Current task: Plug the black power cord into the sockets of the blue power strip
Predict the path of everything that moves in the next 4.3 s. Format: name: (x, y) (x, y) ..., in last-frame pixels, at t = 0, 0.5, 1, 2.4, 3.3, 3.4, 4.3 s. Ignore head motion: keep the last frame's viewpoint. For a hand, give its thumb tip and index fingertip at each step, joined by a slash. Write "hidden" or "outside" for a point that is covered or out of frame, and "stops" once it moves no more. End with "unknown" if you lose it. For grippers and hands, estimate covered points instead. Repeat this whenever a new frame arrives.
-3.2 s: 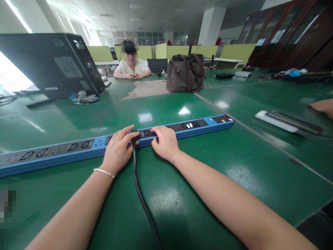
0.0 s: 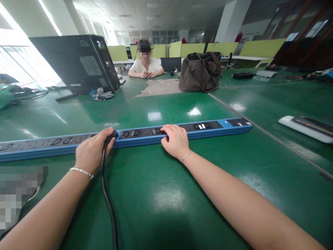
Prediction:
black power cord with plug: (103, 181) (102, 181) (104, 181) hidden (60, 182) (60, 183) (56, 185)

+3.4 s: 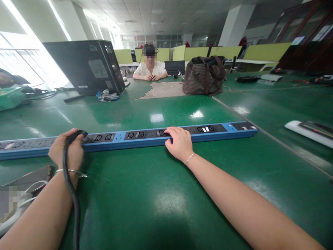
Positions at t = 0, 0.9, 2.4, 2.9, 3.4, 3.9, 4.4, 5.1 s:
black power cord with plug: (68, 181) (63, 183) hidden hidden (70, 191) (71, 191) (73, 192) (80, 188)

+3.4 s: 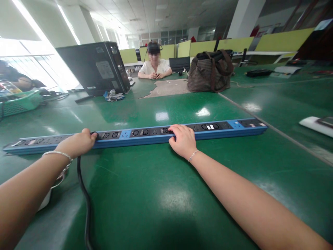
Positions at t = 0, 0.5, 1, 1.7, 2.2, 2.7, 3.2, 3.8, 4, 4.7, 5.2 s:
black power cord with plug: (82, 183) (84, 183) (85, 184) (91, 181) (91, 181) (102, 179) (110, 179) (109, 182) stops
left hand: (97, 134)/(90, 138) (97, 133)/(87, 139) (97, 134)/(88, 139) (93, 134)/(84, 140) (90, 133)/(82, 139) (107, 127)/(108, 133) (117, 130)/(114, 133) (126, 129)/(121, 132) (127, 130)/(122, 133) (126, 130)/(121, 132) (125, 132)/(123, 133)

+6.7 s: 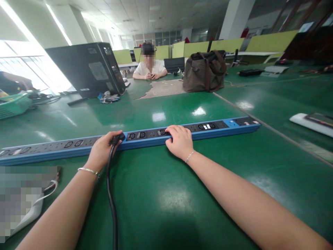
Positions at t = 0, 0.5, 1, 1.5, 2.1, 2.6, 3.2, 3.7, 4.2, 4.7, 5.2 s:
black power cord with plug: (109, 182) (107, 179) (101, 176) (134, 174) (137, 175) (142, 176) (147, 177) (148, 177) (151, 179) stops
left hand: (121, 141)/(120, 133) (119, 140)/(118, 132) (117, 135)/(113, 127) (148, 132)/(149, 122) (148, 133)/(148, 124) (151, 135)/(152, 126) (153, 138)/(154, 128) (147, 139)/(146, 126) (148, 139)/(145, 130) stops
right hand: (170, 139)/(165, 133) (170, 139)/(165, 133) (170, 139)/(165, 133) (170, 139)/(165, 133) (169, 138)/(165, 132) (169, 139)/(165, 133) (169, 139)/(165, 132) (152, 146)/(147, 134) (150, 139)/(148, 133) (152, 139)/(147, 131) (152, 134)/(147, 130)

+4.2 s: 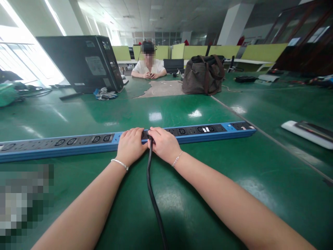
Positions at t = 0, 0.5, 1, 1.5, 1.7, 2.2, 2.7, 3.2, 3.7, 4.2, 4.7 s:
black power cord with plug: (149, 182) (151, 183) (151, 181) (153, 182) (152, 181) (151, 177) (212, 173) (217, 181) (216, 181) (208, 179) (208, 178)
left hand: (147, 140)/(143, 131) (148, 140)/(144, 131) (149, 140)/(144, 131) (150, 140)/(144, 131) (150, 140)/(144, 131) (151, 139)/(144, 131) (154, 141)/(144, 131) stops
right hand: (149, 140)/(147, 134) (151, 141)/(146, 132) (152, 135)/(146, 131) (153, 135)/(147, 130) (153, 134)/(147, 130) (152, 129)/(145, 122) (198, 115)/(198, 112) (194, 126)/(191, 122) (193, 128)/(190, 124) stops

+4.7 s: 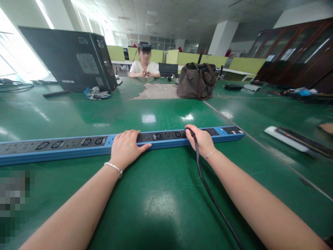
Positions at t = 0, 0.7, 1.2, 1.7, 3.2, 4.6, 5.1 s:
black power cord with plug: (203, 181) (205, 181) (203, 184) (200, 185) (229, 181) (241, 187) (239, 186)
right hand: (187, 131)/(184, 129) (187, 133)/(185, 129) (187, 133)/(185, 129) (187, 134)/(185, 127) (221, 123)/(215, 119) (221, 128)/(218, 127) (219, 128)/(216, 126)

